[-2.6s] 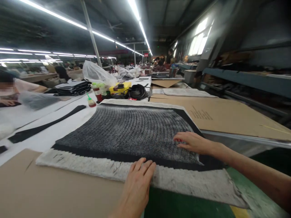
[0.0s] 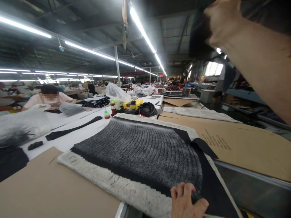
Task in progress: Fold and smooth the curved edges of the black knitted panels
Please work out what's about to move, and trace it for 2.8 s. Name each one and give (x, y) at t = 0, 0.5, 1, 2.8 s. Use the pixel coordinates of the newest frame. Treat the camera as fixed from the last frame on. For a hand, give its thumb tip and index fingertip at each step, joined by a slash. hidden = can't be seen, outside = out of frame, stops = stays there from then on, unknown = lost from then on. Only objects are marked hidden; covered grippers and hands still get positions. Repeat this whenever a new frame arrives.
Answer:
left hand: outside/(206, 206) outside unknown

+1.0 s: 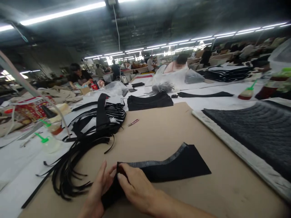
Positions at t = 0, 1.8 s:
black curved knitted panel: (159, 171) (126, 176)
left hand: (107, 161)/(119, 163) (122, 155)/(123, 156)
right hand: (119, 174)/(115, 174) (139, 150)/(136, 153)

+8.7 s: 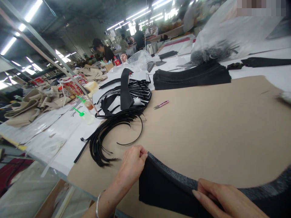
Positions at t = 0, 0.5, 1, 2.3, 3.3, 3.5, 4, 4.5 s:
black curved knitted panel: (218, 209) (220, 211) (220, 209) (233, 208) (231, 207) (231, 208) (231, 208) (221, 206)
narrow dark trim strip: (214, 200) (218, 201) (218, 199) (229, 203) (227, 202) (228, 203) (225, 202) (218, 197)
left hand: (145, 154)/(147, 159) (146, 156)/(149, 161) (147, 157)/(150, 161) (147, 157)/(149, 162) (147, 157)/(149, 162) (147, 157)/(149, 163) (147, 153)/(147, 151) (184, 199)/(197, 191)

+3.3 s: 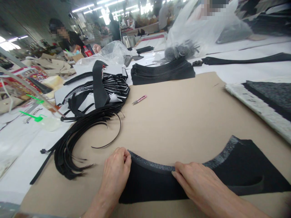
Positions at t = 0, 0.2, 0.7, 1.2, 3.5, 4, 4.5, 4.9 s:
black curved knitted panel: (196, 182) (196, 182) (196, 182) (189, 183) (204, 180) stops
narrow dark trim strip: (193, 178) (194, 178) (192, 178) (187, 176) (198, 171) (197, 172) (197, 172) (199, 173)
left hand: (126, 155)/(129, 160) (126, 155)/(128, 160) (125, 152)/(125, 150) (160, 187)/(171, 176) unknown
right hand: (176, 170)/(180, 182) (177, 170)/(179, 181) (178, 170)/(179, 178) (183, 170)/(189, 176) (229, 167)/(233, 173) (225, 166)/(233, 172) (225, 166)/(232, 171) (232, 168)/(239, 168)

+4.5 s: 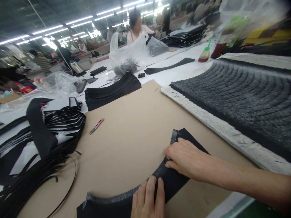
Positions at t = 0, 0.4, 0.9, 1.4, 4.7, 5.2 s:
black curved knitted panel: (157, 188) (157, 187) (161, 183) (163, 180) (171, 172) (151, 192)
narrow dark trim strip: (151, 182) (152, 182) (155, 179) (158, 177) (163, 170) (145, 189)
right hand: (169, 162)/(175, 164) (172, 162)/(177, 158) (178, 145)/(177, 145) (177, 145)/(177, 145) (180, 138)/(179, 140) (190, 147)/(176, 143)

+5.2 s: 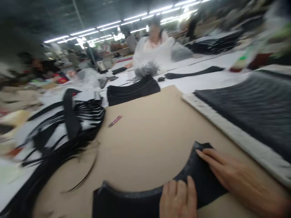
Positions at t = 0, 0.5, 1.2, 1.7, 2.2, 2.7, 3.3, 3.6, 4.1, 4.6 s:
black curved knitted panel: (166, 200) (148, 217) (146, 209) (142, 207) (142, 205) (145, 207) (153, 203) (153, 203) stops
narrow dark trim strip: (159, 195) (146, 206) (146, 202) (142, 201) (142, 199) (145, 198) (152, 195) (152, 195) stops
left hand: (186, 189)/(189, 178) (83, 214)/(100, 201) (93, 212)/(103, 192) (94, 211)/(102, 191) (94, 211)/(102, 192) (94, 207)/(104, 190) (92, 210)/(103, 191) (93, 211)/(103, 191) (90, 213)/(102, 192) (90, 212)/(100, 192)

